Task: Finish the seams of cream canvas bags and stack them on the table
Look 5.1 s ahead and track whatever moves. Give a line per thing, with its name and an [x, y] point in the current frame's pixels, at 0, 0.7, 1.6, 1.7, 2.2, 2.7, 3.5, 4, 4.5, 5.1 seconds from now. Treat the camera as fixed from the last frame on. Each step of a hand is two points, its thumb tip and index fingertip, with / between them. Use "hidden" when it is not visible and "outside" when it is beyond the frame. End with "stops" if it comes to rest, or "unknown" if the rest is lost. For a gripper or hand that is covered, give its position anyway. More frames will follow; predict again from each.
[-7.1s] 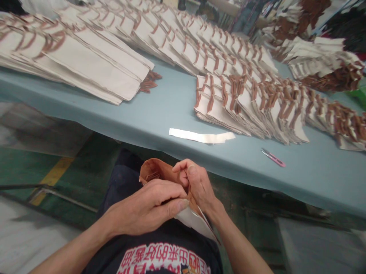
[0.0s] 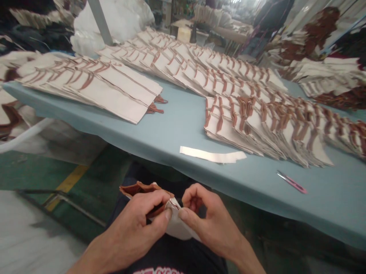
cream canvas bag with brown lining: [173, 217] [172, 223] [156, 210] [156, 210] [153, 209] [153, 210] [147, 237] [149, 235] [156, 220] [162, 218]
left hand: [168, 208]/[172, 221] [167, 211]/[167, 228] [158, 208]/[157, 221] [156, 207]/[156, 221] [153, 201]/[154, 219] [153, 210]/[154, 227] [143, 206]/[138, 228] [148, 205]/[142, 225] [154, 198]/[139, 218] [163, 197]/[165, 217]
right hand: [177, 213]/[184, 211] [169, 212]/[177, 219] [165, 213]/[165, 221] [164, 214]/[163, 220] [162, 212]/[161, 221] [161, 224]/[162, 229] [150, 207]/[147, 215] [161, 202]/[160, 213] [159, 192]/[159, 200] [171, 198]/[168, 208]

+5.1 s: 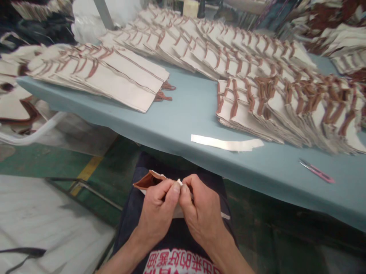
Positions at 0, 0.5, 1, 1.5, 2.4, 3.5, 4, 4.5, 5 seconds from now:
cream canvas bag with brown lining: [176, 204] [175, 203] [173, 207] [168, 204] [180, 181] [192, 178] [200, 174] [200, 174] [192, 177]
white fabric strip: [227, 145] [227, 145] [227, 145] [227, 145] [227, 145] [235, 141] [243, 142] [236, 142] [232, 142]
left hand: [176, 184]/[180, 203] [176, 188]/[181, 204] [176, 188]/[176, 208] [173, 185]/[166, 208] [176, 173]/[171, 191] [209, 141]/[209, 140] [215, 138]/[211, 146] [204, 137]/[201, 145] [197, 142]/[199, 150]
right hand: [184, 185]/[182, 194] [179, 190]/[179, 197] [176, 193]/[179, 201] [172, 193]/[176, 198] [206, 144]/[206, 144] [214, 134]/[216, 141] [218, 136]/[218, 143] [218, 140]/[215, 144] [210, 144]/[209, 144]

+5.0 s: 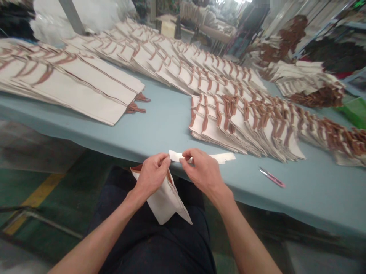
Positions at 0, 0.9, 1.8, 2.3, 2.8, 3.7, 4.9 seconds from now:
cream canvas bag with brown lining: [163, 198] [163, 200] [168, 197] [165, 202] [166, 201] [169, 203] [169, 249]
white fabric strip: [203, 158] [207, 159] [197, 153] [202, 150] [229, 155] [297, 168] [164, 204]
left hand: [169, 159]/[173, 166] [174, 167]/[178, 156] [167, 154]/[166, 153] [175, 175]/[177, 156] [175, 173]/[177, 155] [179, 169]/[175, 151] [179, 211]/[190, 210]
right hand: [183, 159]/[182, 159] [181, 157]/[181, 166] [195, 151]/[195, 155] [208, 147]/[207, 152] unknown

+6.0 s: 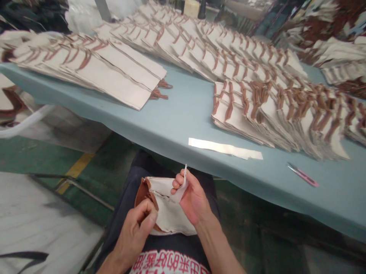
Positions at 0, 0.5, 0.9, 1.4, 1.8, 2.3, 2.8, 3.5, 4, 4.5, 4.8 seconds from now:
cream canvas bag with brown lining: [166, 205] [168, 199] [169, 194] [165, 203] [164, 207] [167, 204] [166, 193] [163, 209] [165, 208] [160, 205] [170, 229]
white fabric strip: [181, 189] [184, 185] [188, 201] [188, 199] [185, 198] [185, 196] [186, 193] [180, 232] [184, 215] [175, 209] [178, 235]
left hand: [156, 209]/[148, 224] [163, 202]/[164, 215] [172, 187]/[180, 201] [169, 190]/[173, 208] [171, 187]/[156, 209] [173, 192]/[173, 204] [168, 191]/[173, 204] [164, 207]/[160, 225] [166, 199]/[171, 211] [158, 185]/[166, 197] [166, 207]/[167, 228]
right hand: [184, 170]/[183, 178] [184, 174]/[185, 190] [184, 194]/[183, 203] [177, 190]/[177, 197] [175, 190]/[177, 196] [175, 188]/[178, 193] [172, 188]/[179, 194] [170, 208]/[168, 213] [175, 220]/[180, 215] [211, 246]/[209, 246] [177, 223]/[174, 181]

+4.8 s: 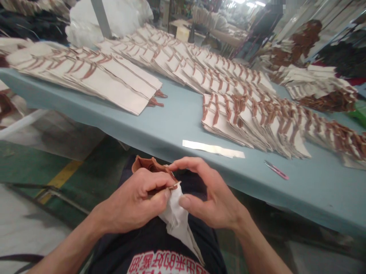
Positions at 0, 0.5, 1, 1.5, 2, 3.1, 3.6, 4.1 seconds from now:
cream canvas bag with brown lining: [170, 207] [180, 201] [178, 203] [181, 207] [178, 209] [174, 214] [177, 211] [179, 210]
white fabric strip: [177, 211] [181, 215] [179, 213] [178, 219] [173, 220] [171, 225] [177, 225] [179, 223]
left hand: [167, 190]/[167, 207] [169, 190]/[175, 197] [167, 189]/[174, 193] [167, 193]/[180, 200] [165, 193]/[176, 197] [172, 199]/[165, 204] [186, 195]/[165, 204] [183, 196]/[165, 205]
right hand: [177, 197]/[174, 168] [180, 191]/[196, 195] [183, 193]/[191, 195] [181, 196]/[187, 199] [176, 202]/[182, 201] [184, 207]/[182, 211] [184, 200]/[190, 209] [180, 199]/[187, 205]

